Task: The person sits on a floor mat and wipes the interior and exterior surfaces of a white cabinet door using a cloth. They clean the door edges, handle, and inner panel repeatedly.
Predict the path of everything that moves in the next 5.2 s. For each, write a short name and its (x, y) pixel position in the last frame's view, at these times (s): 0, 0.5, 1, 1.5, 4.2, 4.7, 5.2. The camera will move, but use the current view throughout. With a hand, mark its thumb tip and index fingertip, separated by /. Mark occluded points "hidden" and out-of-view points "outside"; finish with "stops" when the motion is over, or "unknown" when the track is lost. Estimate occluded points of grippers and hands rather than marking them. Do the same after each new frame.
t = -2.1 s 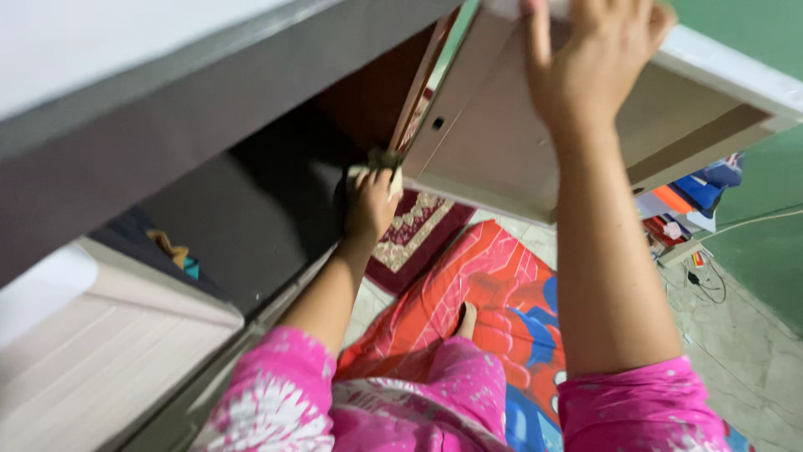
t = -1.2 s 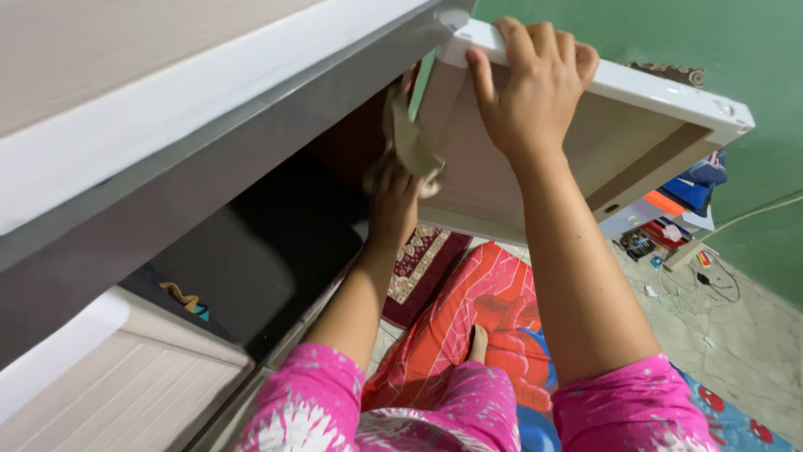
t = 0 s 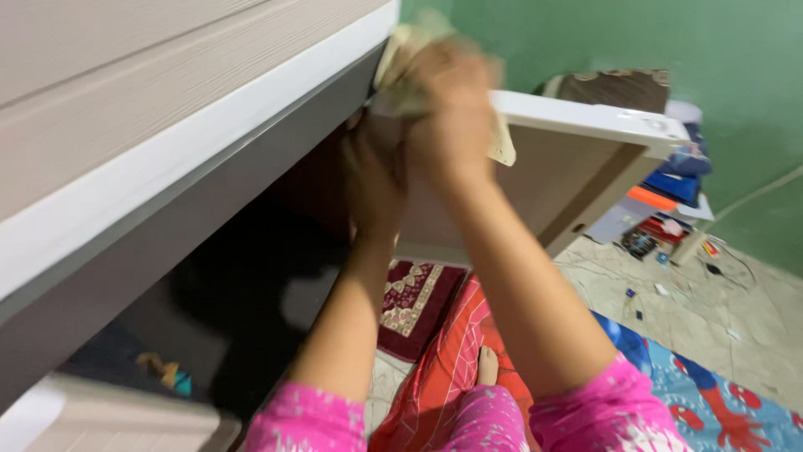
beige cleaning cloth: (420, 69) (591, 119) (660, 113) (618, 112) hidden hidden (493, 257)
white-edged cabinet door: (508, 182) (496, 182) (503, 174) (503, 173) hidden hidden (484, 188)
left hand: (404, 141)/(357, 112) (411, 155)/(366, 118) (534, 140)/(539, 94) (533, 144)/(536, 96) unknown
right hand: (428, 102)/(406, 54) (604, 130)/(594, 101) (659, 137)/(654, 111) (609, 137)/(614, 97) (519, 251)/(527, 242) (486, 274)/(504, 256) (458, 260)/(468, 235)

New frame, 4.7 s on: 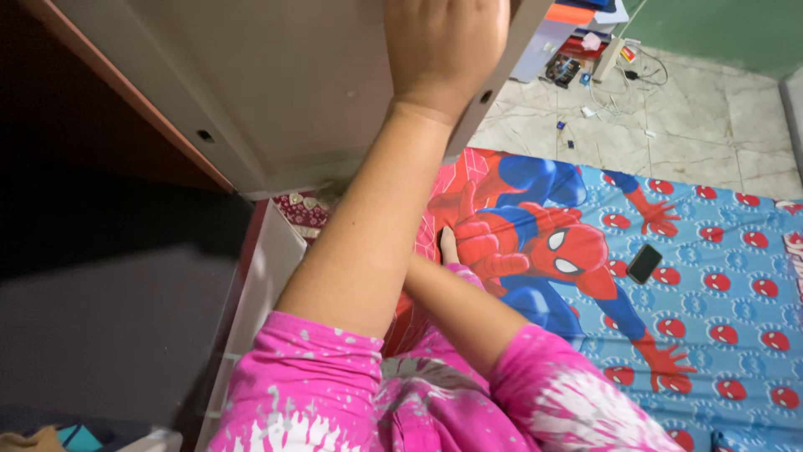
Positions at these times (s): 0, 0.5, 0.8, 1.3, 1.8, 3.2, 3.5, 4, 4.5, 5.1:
beige cleaning cloth: hidden (401, 162) (340, 166) (306, 168) (350, 57) (377, 54) outside outside outside outside
white-edged cabinet door: hidden (353, 77) (339, 74) (337, 67) (332, 75) (328, 76) (333, 73) (324, 81) (325, 82) (331, 78)
right hand: (402, 181)/(417, 153) (361, 177)/(364, 143) (332, 197)/(326, 168) (314, 178)/(308, 159) (358, 109)/(340, 79) (389, 104)/(368, 52) outside outside outside outside

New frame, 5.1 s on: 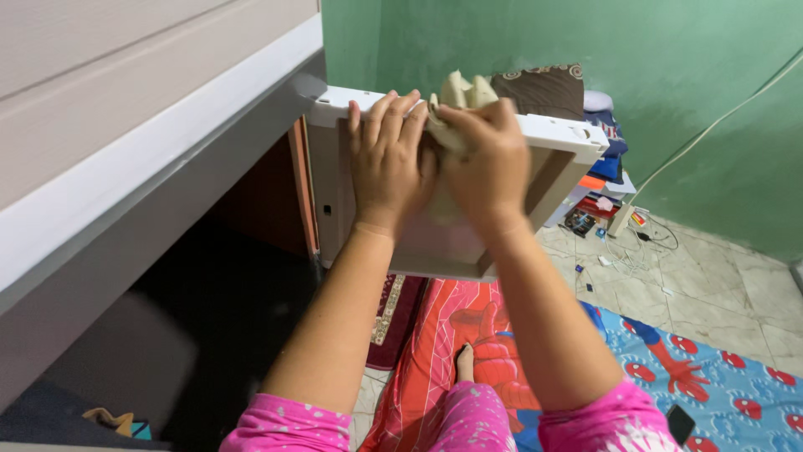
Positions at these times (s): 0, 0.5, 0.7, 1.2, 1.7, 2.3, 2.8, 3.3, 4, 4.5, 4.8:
beige cleaning cloth: (460, 103) (465, 103) (539, 110) (550, 111) (456, 121) (349, 87) (491, 125) (492, 127) (455, 121) (433, 93) (376, 93)
white-edged cabinet door: (439, 188) (434, 190) (432, 187) (434, 184) (430, 193) (435, 212) (439, 207) (444, 206) (449, 201) (442, 208) (438, 205)
left hand: (429, 142)/(425, 101) (419, 143)/(426, 94) (421, 139)/(423, 94) (417, 139)/(426, 92) (428, 148)/(421, 86) (378, 137)/(371, 95) (498, 120)/(477, 99) (503, 134)/(478, 113) (468, 117)/(439, 91) (455, 114)/(429, 90) (393, 124)/(368, 94)
right hand: (457, 143)/(448, 116) (459, 139)/(453, 113) (531, 121)/(530, 107) (549, 124)/(549, 108) (470, 140)/(456, 105) (520, 128)/(520, 126) (514, 124)/(516, 142) (518, 123)/(517, 139) (522, 128)/(519, 145) (518, 132)/(518, 152) (520, 134)/(518, 153)

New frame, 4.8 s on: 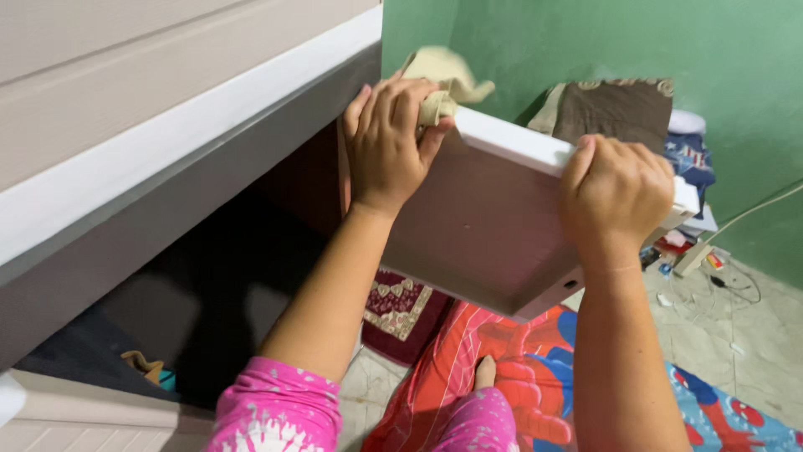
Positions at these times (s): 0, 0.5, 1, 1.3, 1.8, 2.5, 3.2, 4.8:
beige cleaning cloth: (439, 85) (369, 162) (348, 147) (344, 167) (369, 253) (648, 424) (421, 137) (362, 254)
white-edged cabinet door: (487, 211) (484, 203) (488, 198) (482, 206) (446, 270) (362, 264) (375, 210) (417, 188)
left hand: (451, 120)/(431, 86) (404, 175)/(368, 161) (388, 153)/(359, 146) (381, 184)/(352, 170) (380, 261)/(350, 228) outside (385, 299)/(344, 277) (358, 261)/(342, 259)
right hand: (592, 147)/(586, 168) (598, 140)/(590, 155) (606, 149)/(595, 152) (603, 151)/(593, 159) (528, 325)/(544, 231) outside/(647, 382) (420, 175)/(425, 145) (374, 268)/(364, 242)

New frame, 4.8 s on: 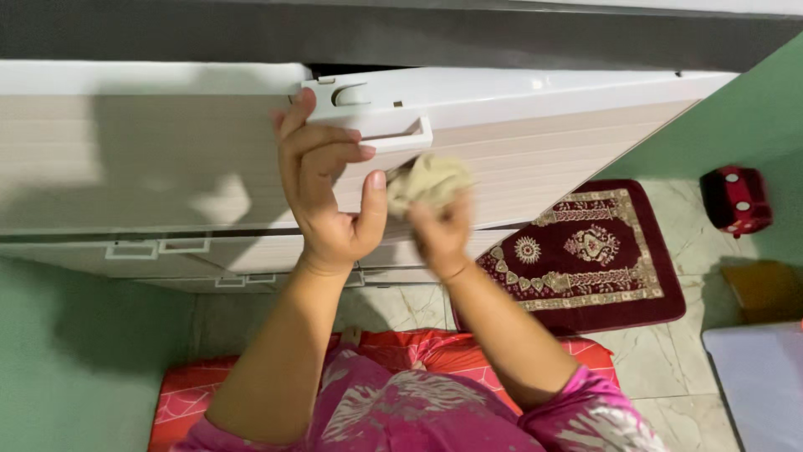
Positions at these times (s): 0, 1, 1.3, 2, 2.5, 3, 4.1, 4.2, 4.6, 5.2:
beige cleaning cloth: (429, 183) (581, 71) (439, 88) (486, 199) (473, 207) (442, 237) (457, 248) (607, 165) (513, 149) (583, 20)
white-edged cabinet door: (489, 157) (454, 159) (442, 151) (471, 140) (468, 137) (443, 146) (467, 151) (467, 148) (421, 160) (447, 172)
left hand: (377, 168)/(365, 154) (359, 183)/(356, 184) (358, 204)/(352, 201) (433, 216)/(444, 185) (442, 197)/(444, 158) (421, 200)/(429, 171) (437, 203)/(428, 188) (438, 207)/(430, 190) (391, 252)/(365, 209) (387, 306)/(357, 225)
right hand: (429, 204)/(438, 175) (585, 126)/(582, 68) (494, 108)/(460, 82) (518, 214)/(531, 195) (500, 211)/(496, 201) (460, 232)/(462, 220) (439, 238)/(471, 203) (598, 187)/(633, 164) (561, 172)/(547, 149) (622, 69)/(603, 30)

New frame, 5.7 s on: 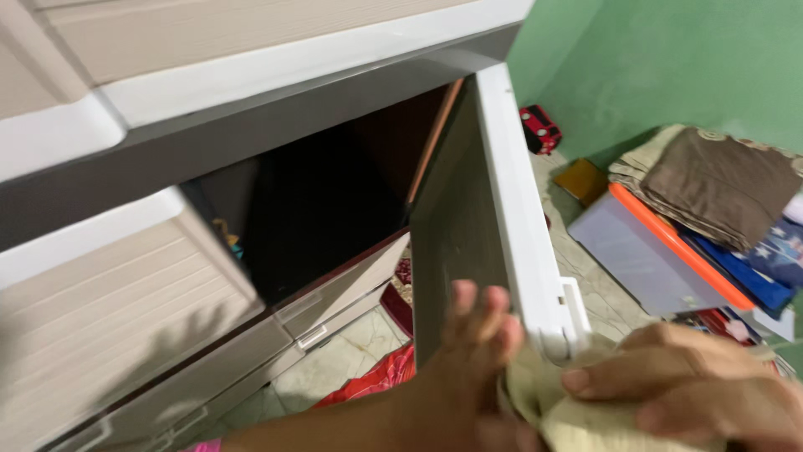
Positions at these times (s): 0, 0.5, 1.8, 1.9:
beige cleaning cloth: (577, 404) (430, 163) (559, 126) (611, 169)
white-edged cabinet door: (483, 239) (527, 257) (576, 233) (564, 232)
left hand: (525, 422)/(533, 342) (454, 180)/(425, 145) (568, 142)/(577, 122) (619, 191)/(628, 175)
right hand: (653, 434)/(620, 384) (596, 403)/(608, 319) (641, 277)/(703, 218) (644, 277)/(710, 219)

